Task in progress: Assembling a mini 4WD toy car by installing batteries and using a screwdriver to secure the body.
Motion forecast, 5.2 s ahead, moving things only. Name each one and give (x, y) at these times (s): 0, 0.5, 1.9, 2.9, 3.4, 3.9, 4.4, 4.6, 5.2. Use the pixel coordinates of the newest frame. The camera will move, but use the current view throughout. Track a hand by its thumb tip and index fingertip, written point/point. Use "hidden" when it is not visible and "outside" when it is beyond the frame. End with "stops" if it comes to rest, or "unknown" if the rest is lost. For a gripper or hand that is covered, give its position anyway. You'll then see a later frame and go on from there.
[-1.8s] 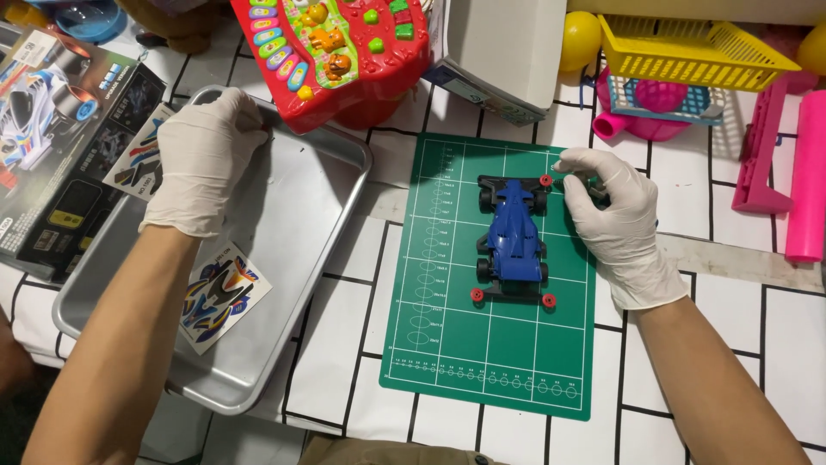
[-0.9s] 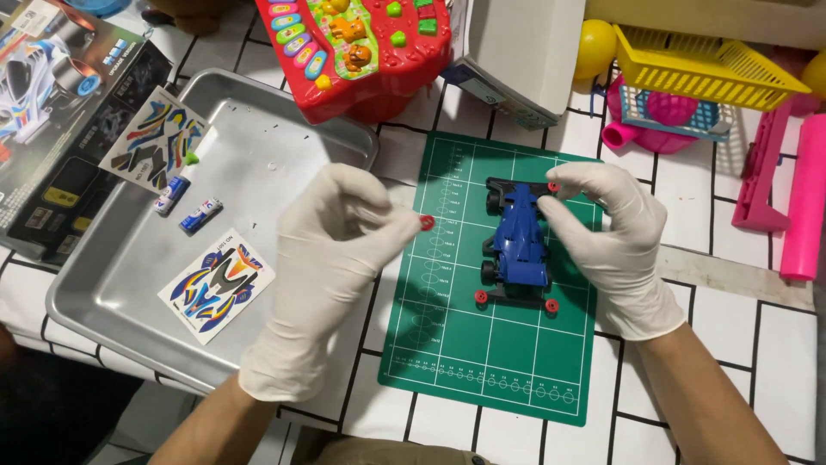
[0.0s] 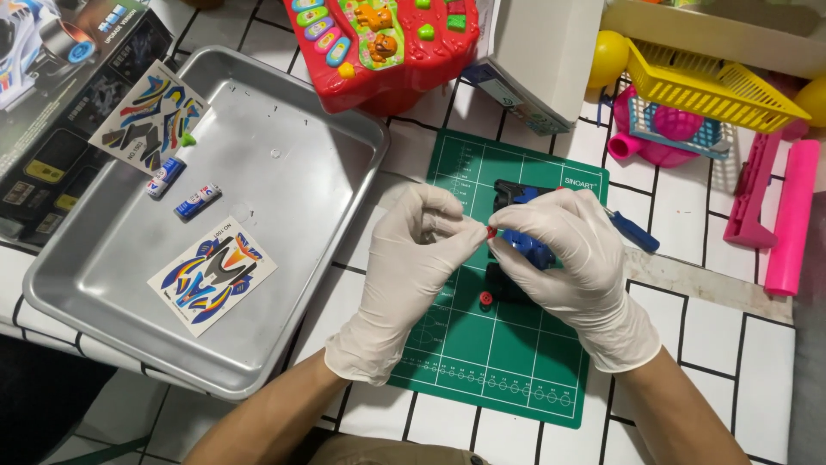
small red guide roller: (490, 232) (499, 176) stops
blue-handled screwdriver: (629, 229) hidden hidden (636, 229) (639, 228) (661, 230) (636, 276) (589, 300) (560, 295)
left hand: (483, 229)/(460, 217) (523, 296)/(521, 252) (522, 300)/(520, 258) (242, 115)/(239, 83) (273, 109)/(258, 91) (261, 100)/(256, 68) (484, 291)/(494, 239) (491, 287)/(504, 232) (497, 285)/(506, 228)
right hand: (493, 225)/(500, 217) (505, 177)/(498, 148) (493, 185)/(480, 151) (628, 230)/(635, 210) (623, 227)/(626, 218) (634, 225)/(639, 213) (621, 283)/(628, 262) (581, 309)/(588, 293) (561, 304)/(568, 292)

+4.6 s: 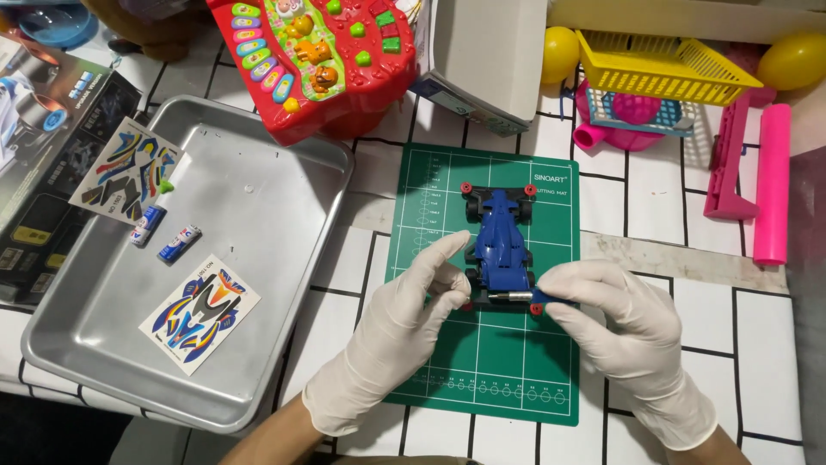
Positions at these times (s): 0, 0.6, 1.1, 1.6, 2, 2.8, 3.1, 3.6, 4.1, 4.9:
blue-handled screwdriver: (542, 297) (519, 296) (518, 297) (543, 330) (541, 332) (546, 331) (546, 328) (520, 303) (493, 287) (478, 296)
tiny metal screw: hidden hidden hidden (480, 309) (477, 308) (479, 311) (477, 309) (459, 306) (451, 305) hidden
left hand: (459, 293)/(462, 238) (465, 291)/(463, 234) (464, 291)/(465, 236) (471, 303)/(479, 241) (469, 301)/(474, 244) (474, 308)/(472, 250) (473, 309)/(473, 253) (438, 281)/(448, 262) (450, 301)/(465, 292) (458, 313)/(468, 300)
right hand: (548, 305)/(552, 288) (529, 302)/(532, 289) (527, 303)/(531, 290) (525, 341)/(545, 318) (540, 342)/(568, 321) (545, 339)/(571, 310) (544, 336)/(571, 310) (519, 312)/(545, 273) (490, 292)/(498, 251) (475, 293)/(461, 269)

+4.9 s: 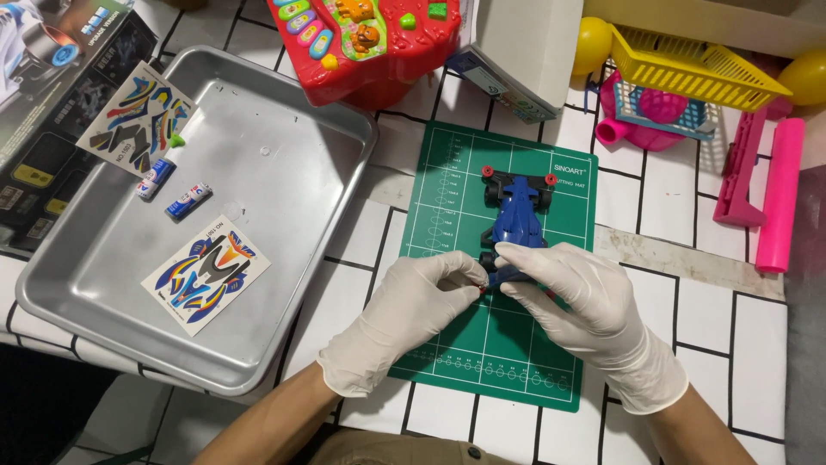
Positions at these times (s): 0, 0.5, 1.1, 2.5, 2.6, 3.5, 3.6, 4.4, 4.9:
blue-handled screwdriver: (510, 275) (497, 282) (494, 285) hidden hidden hidden hidden (497, 285) (542, 266)
left hand: (477, 294)/(487, 282) (474, 296)/(485, 284) (477, 300)/(484, 288) (473, 297)/(483, 286) (473, 296)/(486, 285) (474, 296)/(483, 285) (475, 297)/(482, 288) (475, 297)/(485, 285) (467, 292)/(482, 266)
right hand: (504, 273)/(498, 245) (503, 282)/(489, 259) (500, 283)/(492, 268) (495, 291)/(483, 278) (491, 294)/(476, 270) (498, 288)/(483, 272) (497, 285)/(484, 274) (501, 285)/(491, 263) (534, 275)/(539, 236)

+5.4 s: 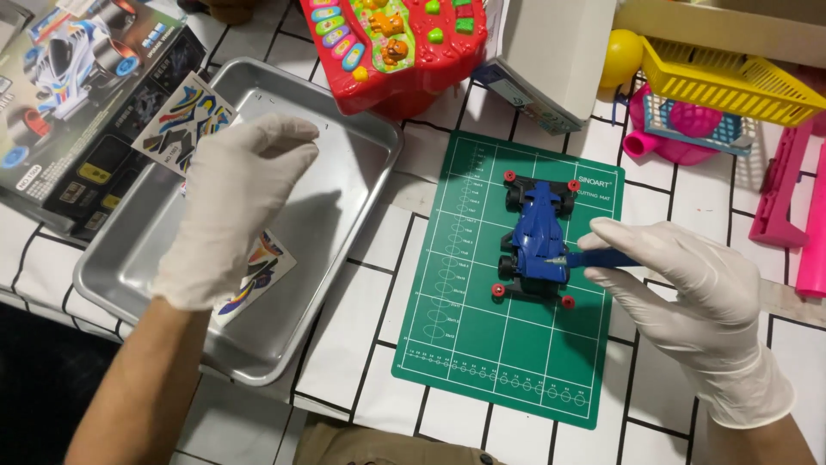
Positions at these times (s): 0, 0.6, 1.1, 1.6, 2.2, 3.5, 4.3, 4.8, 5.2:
blue-handled screwdriver: (596, 258) (609, 261) (629, 270) (624, 294) (606, 297) (608, 296) (630, 301) (621, 301) (613, 303)
tiny metal screw: (325, 127) hidden hidden (553, 285) (547, 285) (544, 283) (593, 300) (583, 293) (581, 293)
left hand: (317, 157)/(321, 134) (318, 120)/(325, 112) (384, 191)/(379, 168) (524, 286)/(525, 236) (523, 283)/(529, 242) (519, 293)/(514, 242) (541, 311)/(569, 243) (537, 297)/(564, 244) (547, 302)/(571, 248)
right hand: (583, 267)/(602, 222) (598, 266)/(612, 232) (613, 287)/(655, 230) (608, 310)/(645, 262) (595, 307)/(604, 271) (595, 303)/(633, 254) (625, 319)/(640, 277) (622, 315)/(631, 281) (623, 314)/(628, 279)

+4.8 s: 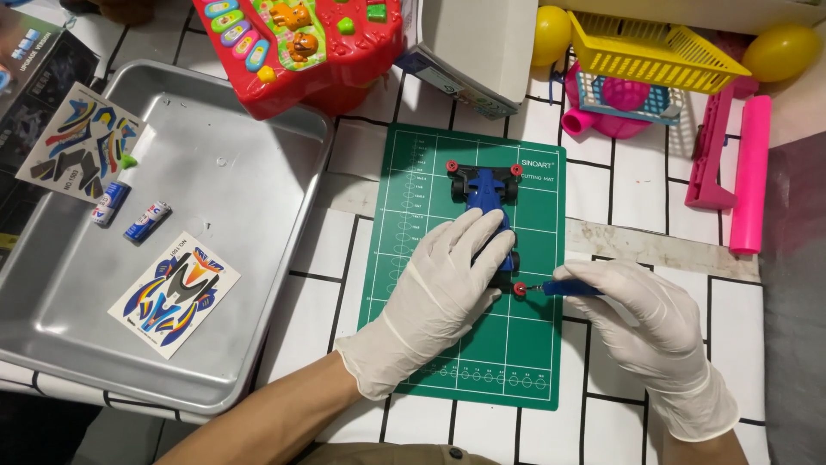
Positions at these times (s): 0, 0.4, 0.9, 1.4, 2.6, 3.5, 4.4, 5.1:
blue-handled screwdriver: (567, 287) (558, 291) (557, 291) (557, 289) (556, 290) (559, 291) (563, 293) (596, 280)
left hand: (490, 288)/(508, 234) (500, 293)/(515, 237) (501, 292)/(509, 234) (502, 296)/(507, 231) (502, 296)/(506, 231) (502, 294)/(505, 230) (502, 295)/(505, 230) (195, 127)/(196, 107)
right hand: (569, 300)/(573, 266) (569, 300)/(569, 265) (559, 295)/(565, 268) (561, 293)/(566, 266) (551, 301)/(565, 268) (558, 291)/(567, 262) (552, 296)/(573, 263) (591, 289)/(624, 267)

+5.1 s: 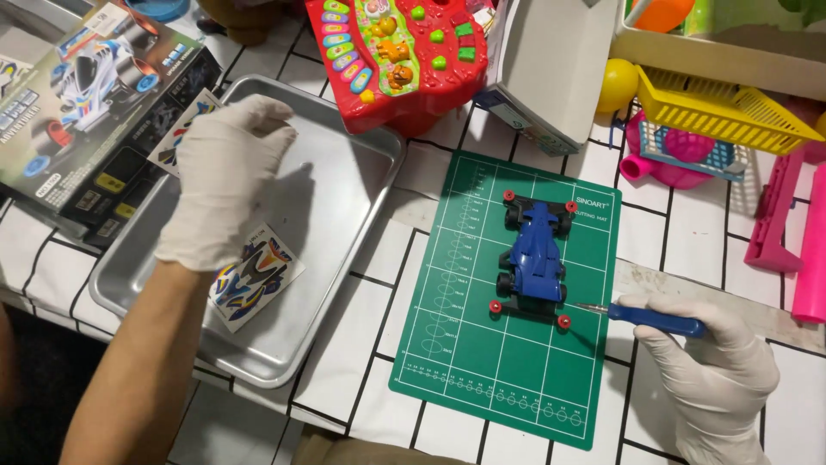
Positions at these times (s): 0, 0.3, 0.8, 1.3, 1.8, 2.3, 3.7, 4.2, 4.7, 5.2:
blue-handled screwdriver: (643, 318) (644, 316) (646, 316) (649, 326) (647, 350) (628, 354) (628, 351) (656, 326) (647, 192) (619, 187)
tiny metal screw: hidden hidden hidden hidden hidden (560, 312) (557, 309) (571, 288) (577, 200) (573, 194)
left hand: (293, 132)/(296, 115) (278, 115)/(270, 101) (269, 116)/(269, 106) (435, 252)/(437, 213) (548, 320)/(556, 285) (542, 312)/(552, 281) (548, 324)/(549, 280) (532, 300)/(540, 267) (555, 339)/(555, 274) (553, 338)/(553, 274)
right hand: (637, 325)/(673, 308) (637, 325)/(662, 303) (636, 322)/(662, 304) (639, 331)/(669, 309) (642, 366)/(665, 337) (620, 370)/(641, 344) (621, 358)/(633, 333) (653, 337)/(679, 316) (637, 193)/(662, 154) (612, 192)/(620, 158)

